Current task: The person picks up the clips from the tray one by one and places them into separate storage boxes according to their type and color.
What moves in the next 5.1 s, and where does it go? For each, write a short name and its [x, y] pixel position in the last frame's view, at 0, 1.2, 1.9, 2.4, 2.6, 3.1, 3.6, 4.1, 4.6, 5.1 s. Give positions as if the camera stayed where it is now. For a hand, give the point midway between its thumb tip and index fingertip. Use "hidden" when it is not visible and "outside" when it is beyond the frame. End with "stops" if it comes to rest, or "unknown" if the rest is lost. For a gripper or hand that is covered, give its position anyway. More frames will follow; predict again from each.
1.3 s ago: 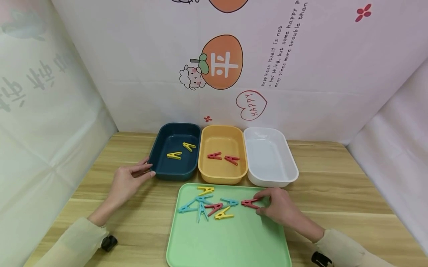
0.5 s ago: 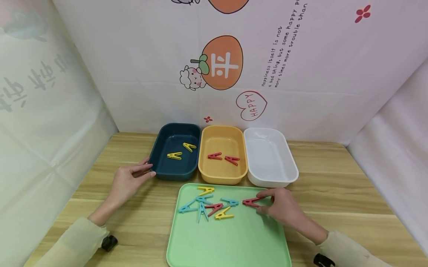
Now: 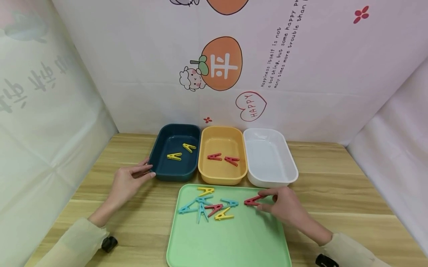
red plastic clothespin: [252, 202] [253, 198] [252, 193] [252, 187] [253, 186] [252, 179] [252, 172] [248, 167] [244, 160] [237, 154]
right hand: [262, 202] [263, 197] [261, 193] [262, 188] [263, 187] [264, 179] [262, 172] [259, 167] [255, 160] [249, 155]

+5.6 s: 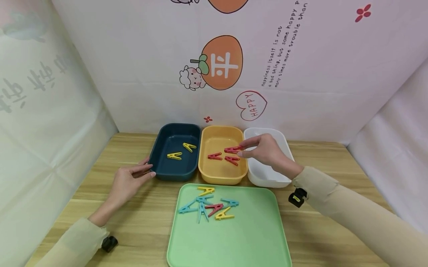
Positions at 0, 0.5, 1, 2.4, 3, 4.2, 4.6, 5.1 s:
red plastic clothespin: [232, 150] [226, 150] [219, 153] [221, 162] stops
right hand: [243, 151] [236, 151] [229, 152] [230, 153] [246, 161] [254, 199] [245, 202] [233, 214]

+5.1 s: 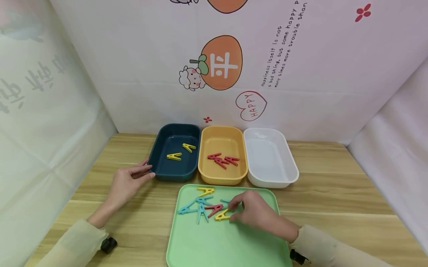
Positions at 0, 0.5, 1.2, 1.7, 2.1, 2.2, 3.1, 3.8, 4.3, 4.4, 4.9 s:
yellow plastic clothespin: [223, 216] [227, 215] [240, 215] [245, 215] [247, 214] [248, 213] [250, 212] [253, 208] [252, 198] [252, 196] [249, 179]
right hand: [233, 215] [237, 220] [249, 215] [254, 216] [257, 215] [258, 215] [259, 214] [262, 209] [262, 199] [262, 197] [260, 180]

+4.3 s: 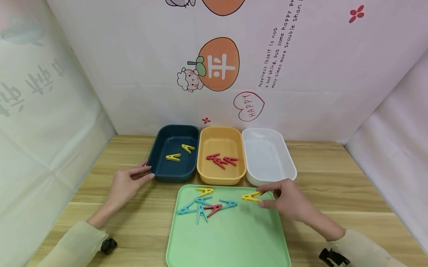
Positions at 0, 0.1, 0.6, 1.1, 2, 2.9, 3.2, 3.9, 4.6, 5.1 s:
yellow plastic clothespin: [251, 197] [251, 195] [247, 178] [243, 162] [222, 140] [197, 132] [188, 132] [177, 135] [172, 141] [171, 147]
right hand: [261, 198] [261, 196] [258, 179] [254, 164] [232, 141] [206, 132] [198, 132] [186, 135] [179, 140] [178, 145]

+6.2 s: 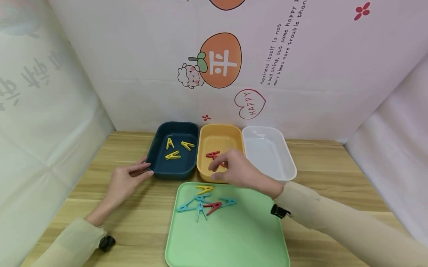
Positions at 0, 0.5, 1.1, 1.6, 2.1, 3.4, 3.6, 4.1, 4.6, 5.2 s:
light blue plastic clothespin: [229, 202] [229, 202] [229, 202] [229, 203] [236, 206] [238, 215] [241, 212] [244, 207] stops
right hand: [213, 175] [235, 192] [240, 201] [234, 202] [239, 202] [243, 211] [248, 209] [254, 207] [255, 208] [255, 201]

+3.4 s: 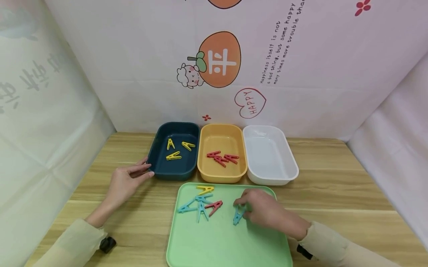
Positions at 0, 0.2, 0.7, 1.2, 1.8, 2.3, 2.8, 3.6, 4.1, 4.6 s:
light blue plastic clothespin: [239, 215] [242, 212] [245, 207] [246, 207] [247, 205] [248, 206] [250, 206] [253, 198] [260, 182] [268, 161]
right hand: [245, 211] [249, 209] [255, 207] [256, 208] [256, 201] [258, 206] [259, 205] [263, 199] [271, 181] [280, 162]

